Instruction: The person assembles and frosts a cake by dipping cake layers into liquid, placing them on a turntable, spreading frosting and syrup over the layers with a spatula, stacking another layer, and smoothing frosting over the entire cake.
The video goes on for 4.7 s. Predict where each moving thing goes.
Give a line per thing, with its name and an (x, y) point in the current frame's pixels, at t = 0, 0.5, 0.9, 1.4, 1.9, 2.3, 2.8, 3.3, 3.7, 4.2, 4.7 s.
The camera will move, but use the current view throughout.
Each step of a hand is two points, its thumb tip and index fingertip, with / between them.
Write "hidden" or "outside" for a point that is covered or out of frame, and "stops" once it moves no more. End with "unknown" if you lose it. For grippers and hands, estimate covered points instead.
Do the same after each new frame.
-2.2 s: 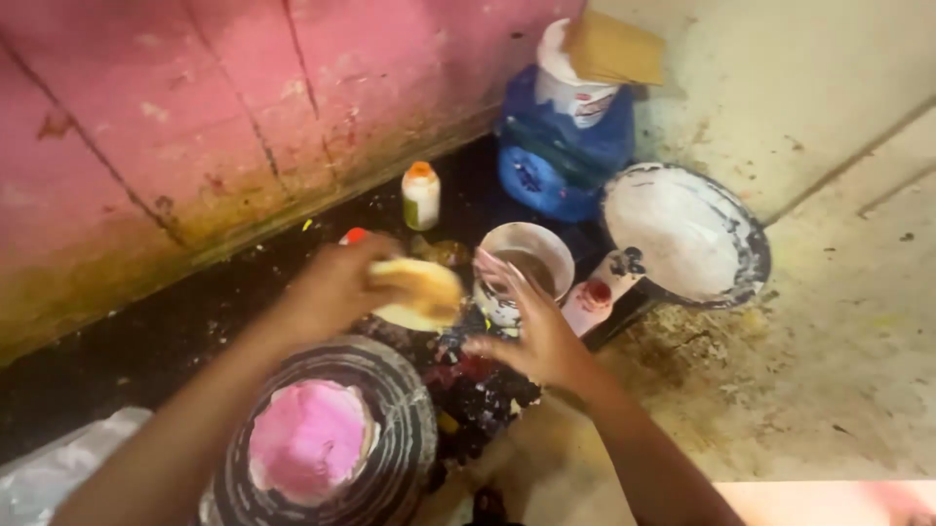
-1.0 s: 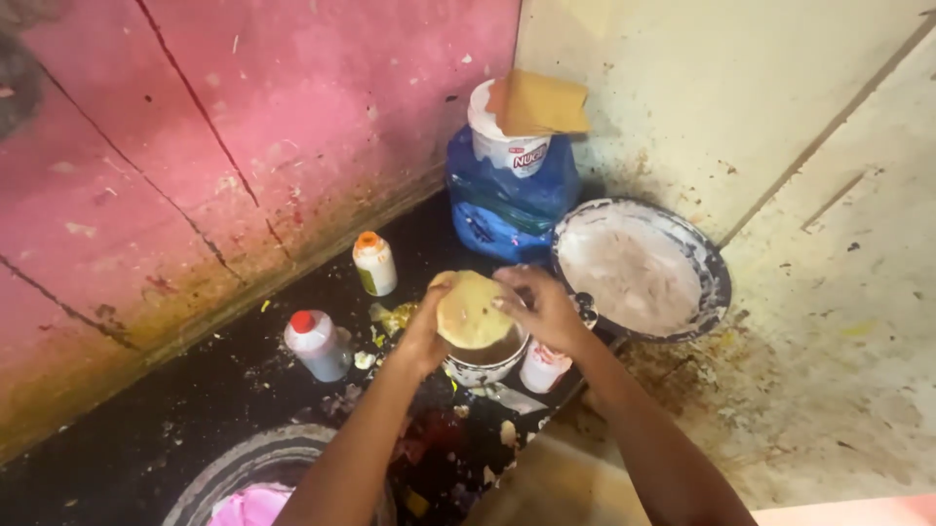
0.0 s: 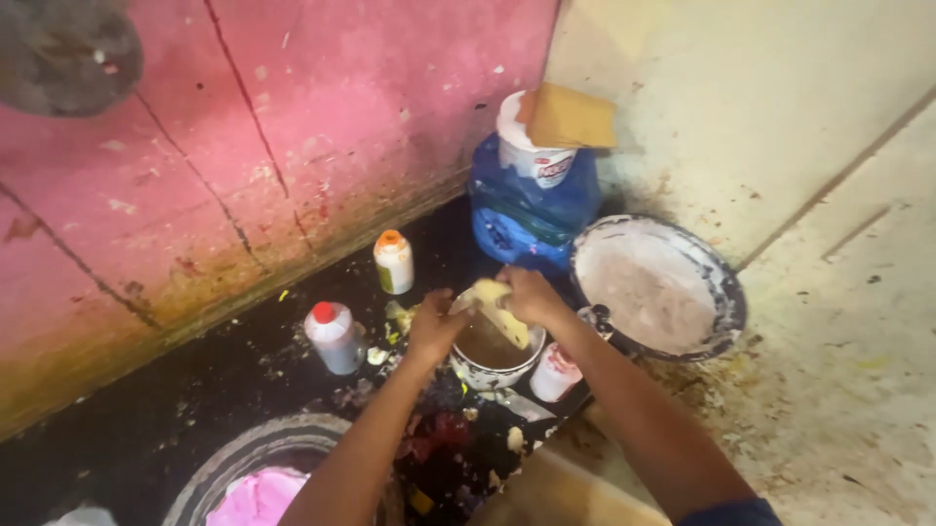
round sponge cake layer: (499, 313) (492, 305) (505, 292) (512, 288) (510, 296) (510, 297) (442, 354) (343, 437) (315, 501) (299, 521) (295, 511)
left hand: (464, 309)/(449, 296) (474, 279)/(491, 285) (501, 286)/(488, 283) (493, 270)/(502, 262) (500, 281)/(491, 267) (505, 292)/(498, 274) (519, 285)/(517, 267) (229, 463)/(291, 433) outside/(227, 509) outside outside
right hand: (499, 302)/(501, 280) (527, 282)/(502, 287) (515, 279)/(495, 274) (533, 269)/(502, 271) (538, 277)/(502, 274) (521, 286)/(503, 283) (531, 269)/(500, 260) (352, 425)/(342, 399) (298, 502)/(280, 467) (306, 494)/(282, 467) (394, 477)/(384, 454)

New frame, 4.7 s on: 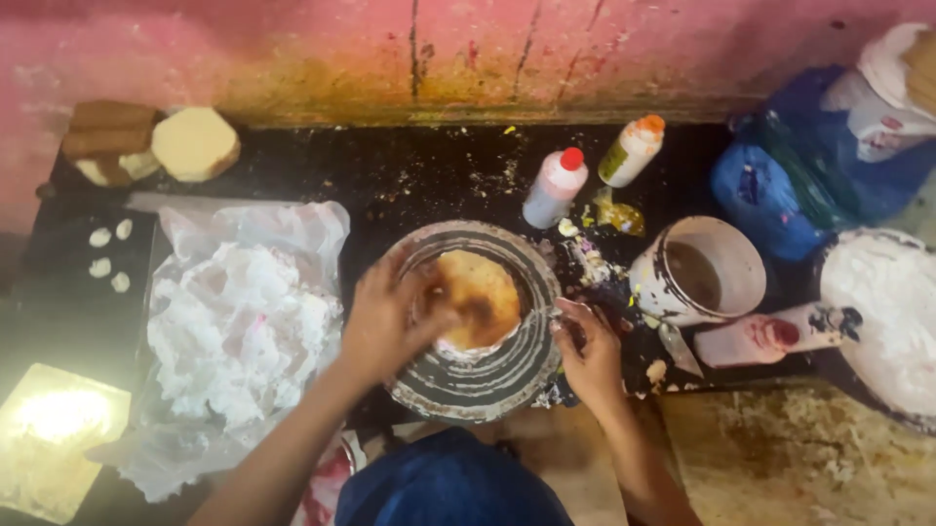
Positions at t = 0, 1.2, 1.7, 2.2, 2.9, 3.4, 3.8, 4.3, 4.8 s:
round sponge cake layer: (471, 300) (469, 298) (470, 300) (470, 300) (470, 300) (470, 300) (483, 303) (480, 313) (501, 312)
round metal cake turntable: (471, 321) (471, 321) (471, 321) (471, 321) (471, 321) (481, 323) (485, 322) (477, 322) (489, 315)
long spatula with black and yellow handle: (578, 333) (620, 332) (557, 299) (337, 412) (476, 363) (604, 341) (619, 353) (612, 364) (636, 361)
left hand: (452, 320)/(431, 273) (448, 294)/(448, 282) (281, 337)/(270, 312) (92, 456)/(101, 443) (255, 433)/(255, 410) (412, 376)/(417, 372) (455, 413)/(458, 406) (448, 410)/(454, 412) (452, 403)/(460, 413)
right hand: (556, 327)/(559, 304) (618, 390)/(619, 365) (557, 359)/(548, 356) (316, 404)/(300, 363) (487, 381)/(468, 326) (631, 386)/(614, 347) (640, 394)/(609, 359) (627, 402)/(615, 379) (647, 403)/(618, 357)

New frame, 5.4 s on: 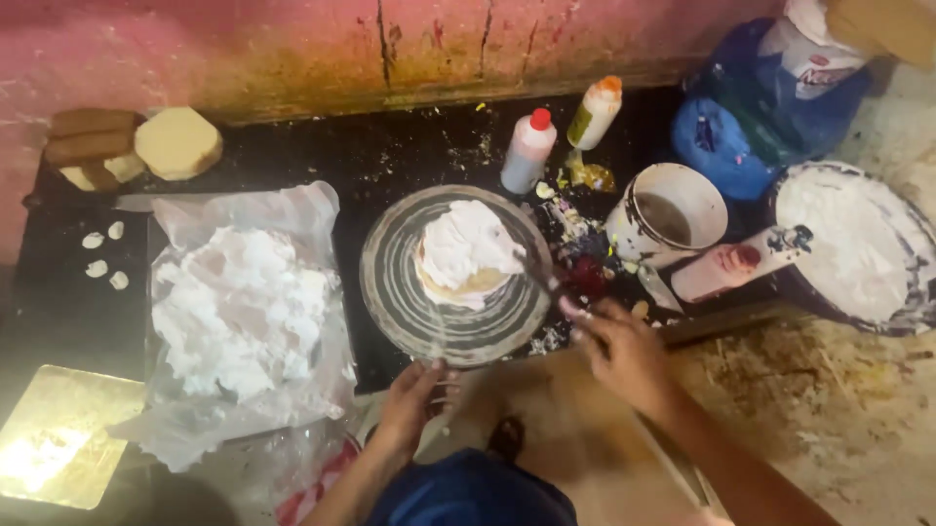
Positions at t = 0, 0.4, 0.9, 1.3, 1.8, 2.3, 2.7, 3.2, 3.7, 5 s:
round sponge cake layer: (464, 254) (470, 252) (279, 272) (279, 272) (434, 253) (464, 251) (468, 243) (485, 245) (471, 245) (470, 258)
long spatula with black and yellow handle: (573, 310) (555, 344) (362, 378) (316, 333) (567, 323) (558, 348) (594, 297) (596, 310) (591, 309) (573, 315)
left hand: (434, 369)/(443, 372) (416, 345)/(426, 349) (217, 437)/(233, 422) (193, 449)/(209, 431) (413, 348)/(428, 351) (402, 337)/(417, 346) (407, 340)/(422, 349) (414, 340)/(428, 353) (401, 333)/(414, 336) (416, 348)/(438, 363)
right hand: (579, 332)/(575, 314) (570, 373)/(549, 339) (360, 384)/(338, 357) (338, 357)/(317, 316) (586, 355)/(576, 322) (581, 361)/(567, 338) (597, 325)/(598, 307) (601, 338)/(593, 314) (589, 334)/(587, 313) (582, 342)/(576, 316)

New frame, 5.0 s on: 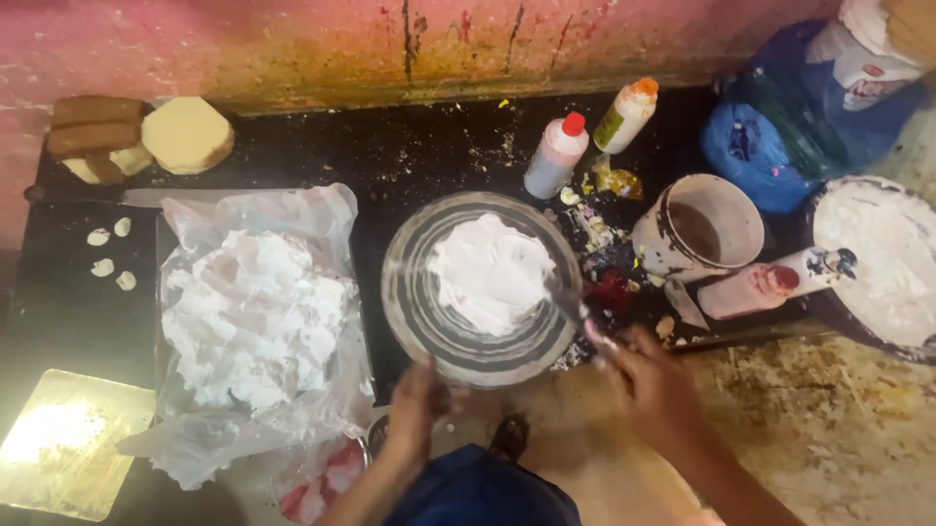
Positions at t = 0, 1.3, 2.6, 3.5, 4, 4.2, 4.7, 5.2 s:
round sponge cake layer: (490, 272) (466, 249) (504, 245) (503, 244) (515, 248) (503, 253) (475, 250) (515, 243)
round metal cake turntable: (481, 289) (455, 276) (482, 272) (488, 267) (496, 270) (489, 273) (467, 271) (501, 260)
long spatula with black and yellow handle: (595, 333) (366, 377) (558, 223) (548, 200) (573, 222) (554, 182) (443, 204) (426, 364)
left hand: (427, 359)/(448, 373) (175, 507)/(203, 487) (466, 333)/(479, 333) (480, 336)/(490, 334) (472, 332)/(482, 324) (460, 328)/(469, 318) (442, 347)/(445, 326) (232, 415)/(243, 392)
right hand: (604, 363)/(598, 334) (345, 369)/(317, 332) (538, 273)/(479, 267) (525, 267)/(492, 258) (545, 285)/(509, 275) (521, 241)/(493, 229) (442, 224)/(429, 208) (393, 356)/(379, 324)

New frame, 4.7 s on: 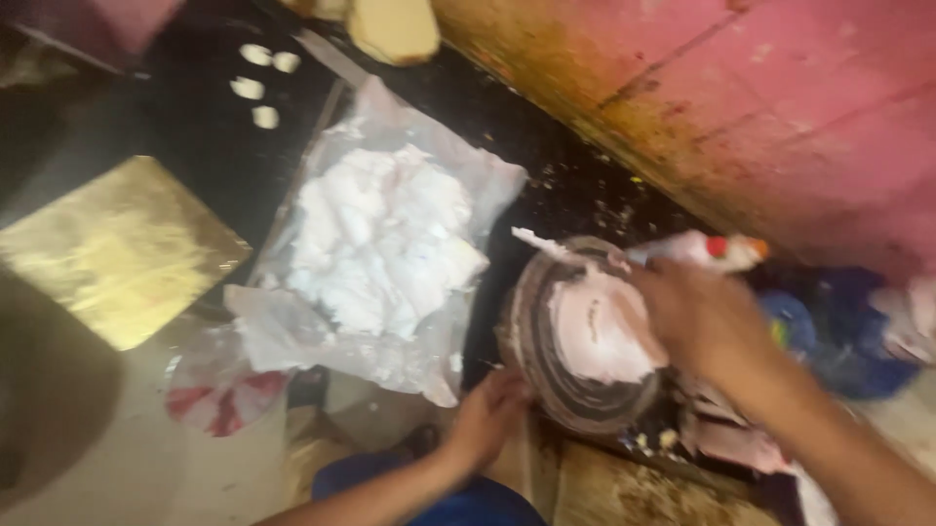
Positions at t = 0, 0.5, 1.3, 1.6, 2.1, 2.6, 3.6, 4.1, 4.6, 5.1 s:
round sponge cake layer: (603, 324) (644, 343) (617, 344) (617, 336) (606, 329) (619, 333) (616, 335) (622, 332) (629, 342) (628, 334)
round metal cake turntable: (584, 336) (620, 347) (592, 347) (599, 341) (583, 336) (591, 338) (587, 336) (593, 335) (598, 342) (596, 332)
long spatula with black and yellow handle: (651, 285) (488, 390) (686, 444) (682, 432) (800, 366) (763, 347) (764, 371) (772, 372) (775, 350) (784, 326)
left hand: (524, 387)/(525, 367) (333, 338)/(346, 319) (524, 394)/(521, 381) (517, 371)/(519, 363) (520, 373)/(520, 365) (554, 407)/(555, 392) (532, 365)/(538, 364) (533, 365)/(530, 354) (552, 398)/(551, 394) (558, 396)/(560, 393)
right hand: (641, 301)/(626, 277) (464, 364)/(459, 324) (684, 478)/(684, 442) (684, 463)/(676, 421) (730, 394)/(686, 350) (695, 359)/(646, 330) (692, 402)/(655, 355) (706, 401)/(663, 362) (710, 383)/(661, 352) (708, 344)/(676, 314)

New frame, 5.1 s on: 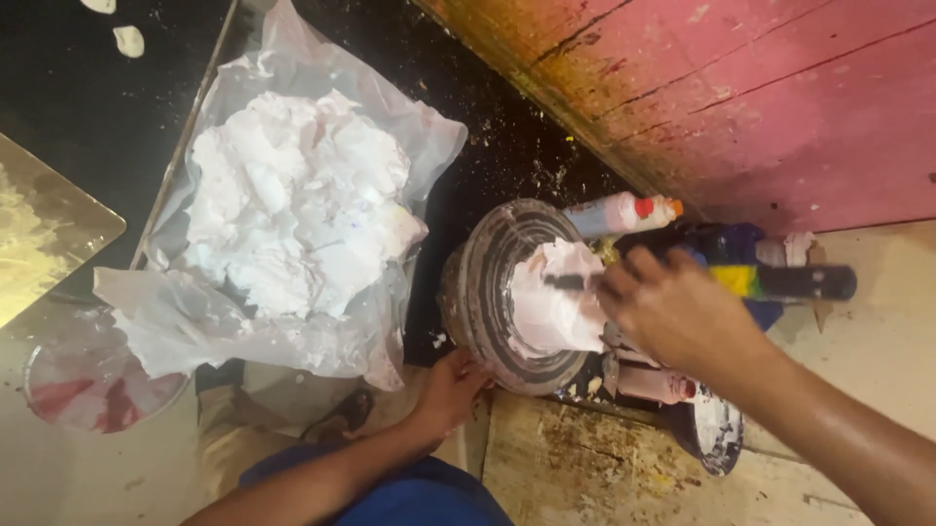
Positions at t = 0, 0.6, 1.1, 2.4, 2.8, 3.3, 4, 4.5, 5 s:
round sponge cake layer: (557, 297) (550, 292) (533, 301) (517, 302) (516, 303) (530, 296) (537, 281) (543, 290) (548, 290)
round metal cake turntable: (526, 297) (524, 300) (510, 313) (509, 312) (503, 309) (512, 305) (510, 292) (516, 296) (521, 298)
long spatula with black and yellow handle: (699, 282) (691, 320) (624, 359) (599, 405) (606, 401) (593, 373) (688, 299) (683, 287) (694, 311)
left hand: (492, 363)/(494, 359) (468, 325)/(468, 322) (431, 312)/(439, 315) (450, 364)/(447, 372) (442, 360)/(432, 378) (430, 330)/(432, 326) (455, 332)/(456, 317) (481, 365)/(477, 348) (466, 336)/(459, 319)
right hand: (633, 304)/(603, 276) (644, 356)/(593, 319) (630, 387)/(627, 360) (585, 413)/(585, 391) (589, 413)/(588, 385) (587, 381)/(573, 358) (622, 357)/(590, 297) (621, 306)/(563, 282) (630, 350)/(593, 313)

